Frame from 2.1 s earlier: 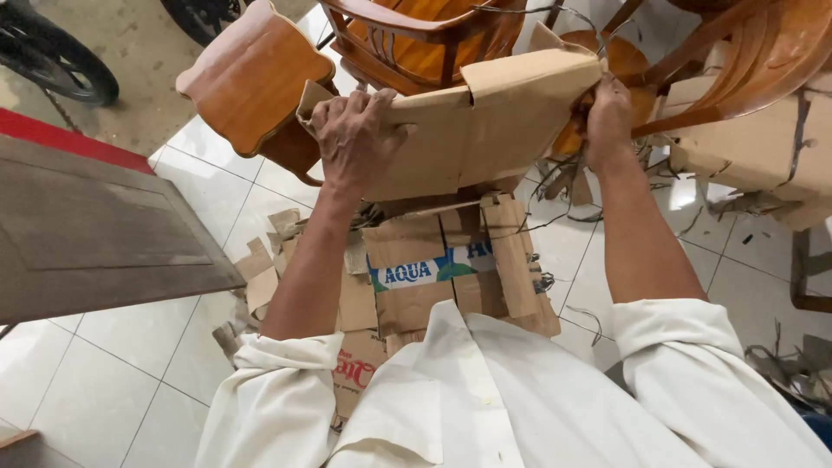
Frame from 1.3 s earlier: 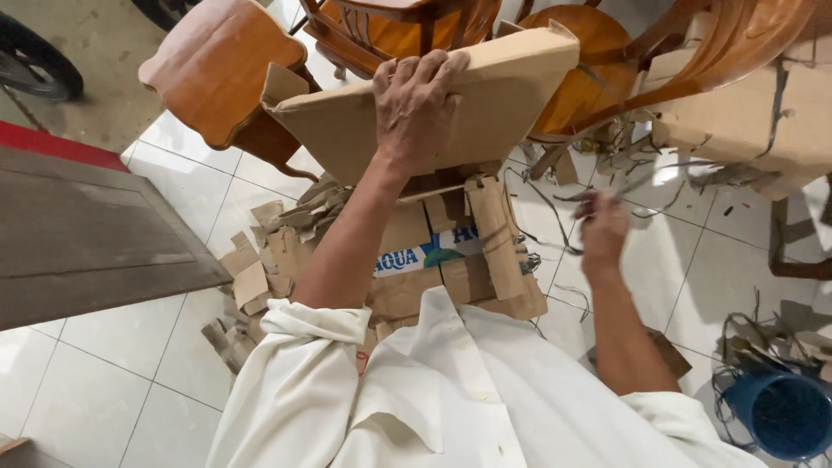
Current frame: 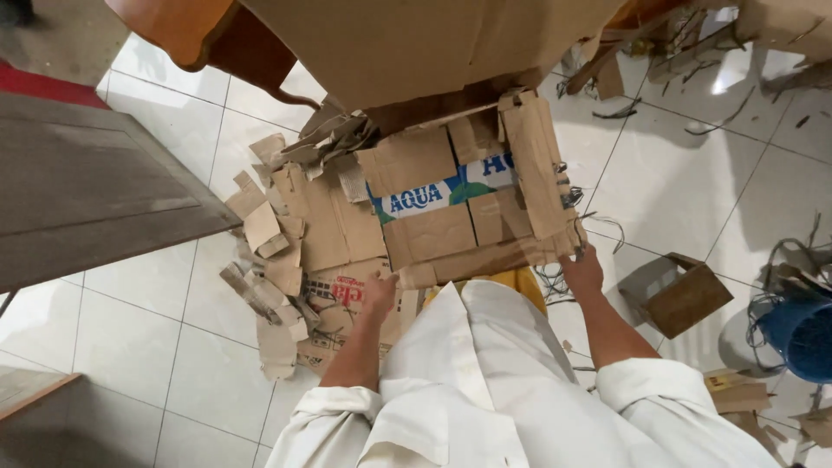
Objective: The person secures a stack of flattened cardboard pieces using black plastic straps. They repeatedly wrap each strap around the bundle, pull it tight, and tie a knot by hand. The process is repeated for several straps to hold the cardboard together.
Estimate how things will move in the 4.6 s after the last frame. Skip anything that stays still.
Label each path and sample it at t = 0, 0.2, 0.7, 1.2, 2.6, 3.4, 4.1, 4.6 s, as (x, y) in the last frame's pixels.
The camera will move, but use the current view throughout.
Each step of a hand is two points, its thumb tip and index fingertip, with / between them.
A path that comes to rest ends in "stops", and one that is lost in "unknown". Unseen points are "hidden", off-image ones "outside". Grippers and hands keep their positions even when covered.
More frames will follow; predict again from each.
AQUA-printed cardboard sheet: (462, 198) (455, 199) (455, 195) (462, 197) (455, 134) (481, 138) (461, 111) (443, 112)
black plastic strap: (585, 234) (574, 232) (572, 227) (568, 230) (569, 232) (604, 215) (582, 139) (572, 165)
left hand: (397, 273)/(377, 271) (403, 279)/(384, 276) (404, 277)/(385, 270) (398, 259)/(390, 260) (364, 171)/(326, 157) (356, 147)/(348, 141) (354, 134)/(297, 98) (419, 229)/(411, 211)
right hand: (559, 255)/(584, 245) (546, 243)/(575, 225) (541, 239)/(570, 223) (544, 234)/(553, 236) (583, 147)/(604, 124) (621, 126)/(614, 139) (594, 30)/(593, 21) (572, 165)/(590, 141)

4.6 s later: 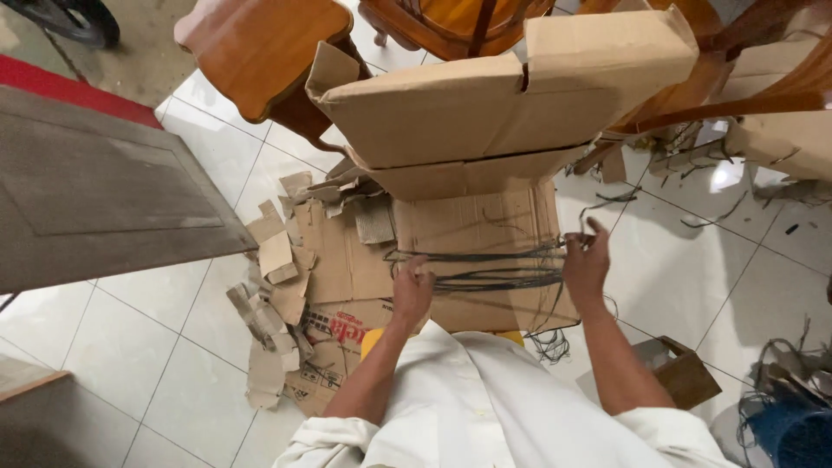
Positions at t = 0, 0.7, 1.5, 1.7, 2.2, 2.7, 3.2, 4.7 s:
black plastic strap: (572, 239) (481, 227) (440, 187) (364, 211) (336, 182) (343, 181) (301, 78) outside
left hand: (429, 274)/(424, 257) (388, 267)/(400, 248) (314, 253)/(328, 238) (288, 243)/(279, 210) (217, 109)/(223, 121) (199, 112)/(210, 93) outside/(261, 19) outside
right hand: (572, 240)/(590, 221) (502, 238)/(511, 214) (476, 220)/(468, 215) (347, 227)/(353, 224) (451, 263)/(450, 268) (406, 231)/(428, 236) (351, 153)/(347, 180) (284, 124)/(297, 155)

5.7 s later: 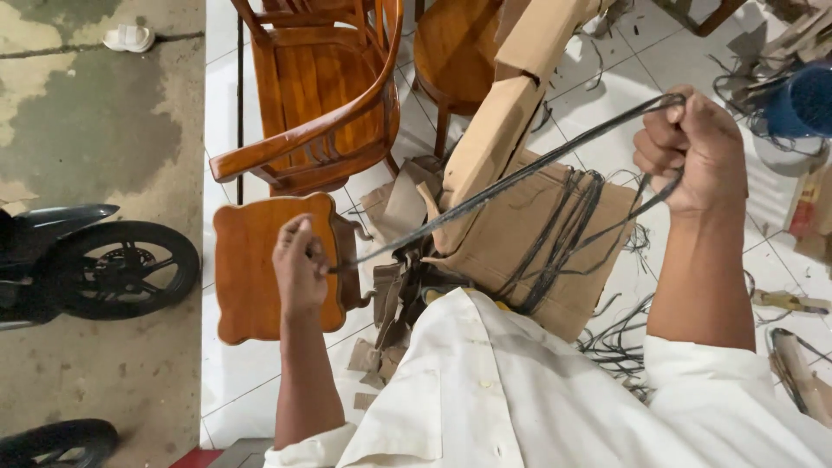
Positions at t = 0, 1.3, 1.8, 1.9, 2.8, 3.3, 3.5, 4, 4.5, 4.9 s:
black plastic strap: (501, 185) (481, 78) (474, 119) (477, 118) (467, 84) (475, 65) (457, 64) (455, 129) (557, 86) (542, 114)
left hand: (305, 224)/(309, 220) (408, 194)/(423, 215) (423, 203)/(431, 228) (427, 204)/(436, 229) (388, 181)/(408, 195) (399, 159)/(409, 177) (365, 158)/(383, 174) (404, 209)/(416, 222) (452, 242)/(464, 256) (474, 243)/(485, 257)
right hand: (694, 103)/(679, 126) outside outside/(549, 1) outside/(566, 1) outside outside outside (554, 3)/(558, 14) (567, 82)/(555, 94) (532, 156)/(520, 174)

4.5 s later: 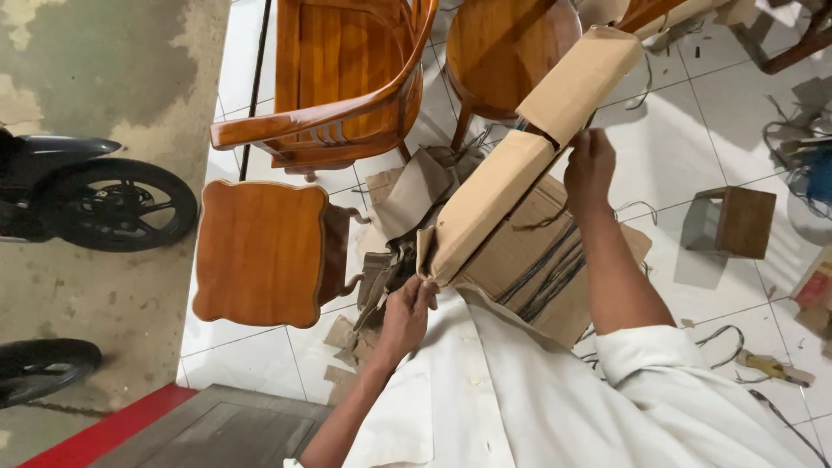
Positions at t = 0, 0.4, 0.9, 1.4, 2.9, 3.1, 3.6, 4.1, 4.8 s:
black plastic strap: (572, 140) (548, 169) (520, 229) (513, 237) (475, 249) (473, 250) (476, 250) (487, 236) (480, 241)
left hand: (427, 280)/(436, 296) (448, 288)/(457, 303) (461, 280)/(458, 301) (471, 272)/(483, 286) (429, 288)/(433, 308) (423, 282)/(429, 290) (422, 287)/(434, 290) (432, 281)/(435, 285) (434, 288)/(435, 294)
right hand: (587, 133)/(572, 141) (530, 208)/(513, 223) (502, 258)/(483, 268) (485, 280)/(475, 278) (437, 302)/(432, 312) (429, 310)/(424, 326) (427, 313)/(423, 329) (444, 278)/(446, 285) (440, 280)/(435, 285)

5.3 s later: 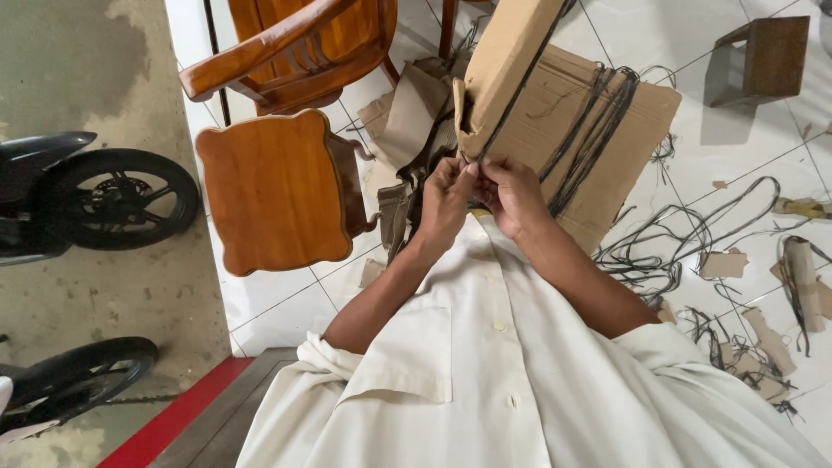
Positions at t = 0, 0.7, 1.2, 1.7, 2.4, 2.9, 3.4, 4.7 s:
black plastic strap: (514, 101) (515, 99) (519, 93) (514, 101) (501, 114) (504, 113) (497, 122) (467, 160)
left hand: (477, 161)/(475, 172) (477, 160)/(477, 166) (472, 159)/(476, 168) (470, 158)/(470, 178) (470, 165)/(470, 169) (470, 158)/(463, 163) (463, 162)/(459, 162) (448, 174)/(449, 174)
right hand: (481, 159)/(483, 164) (491, 150)/(485, 159) (482, 157)/(483, 166) (480, 184)/(480, 195) (489, 151)/(484, 151) (482, 153)/(496, 141) (472, 154)/(481, 152) (478, 177)/(489, 184)

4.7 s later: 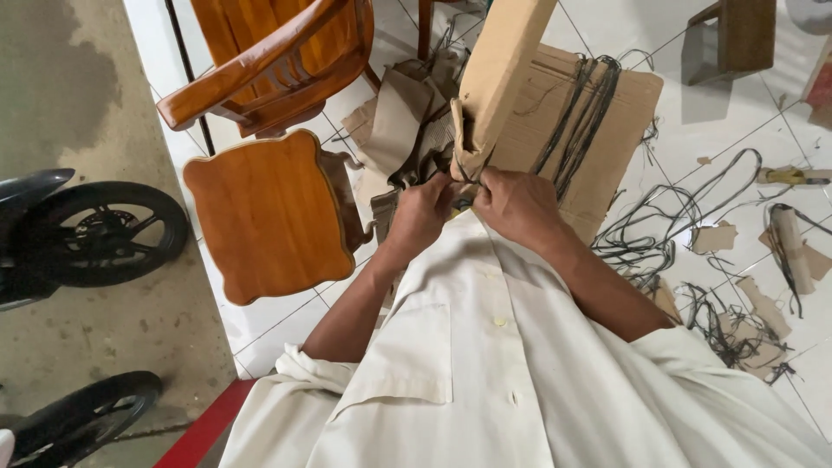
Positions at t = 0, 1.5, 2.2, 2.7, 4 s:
black plastic strap: (471, 173) (493, 133) (494, 117) (498, 98) (444, 68)
left hand: (452, 189)/(453, 188) (432, 122)/(444, 150) (434, 112)/(436, 134) (422, 159)/(422, 162) (435, 183)/(433, 215)
right hand: (484, 190)/(495, 195) (482, 174)/(477, 190) (492, 198)/(499, 222) (481, 210)/(477, 191) (535, 192)/(530, 184)

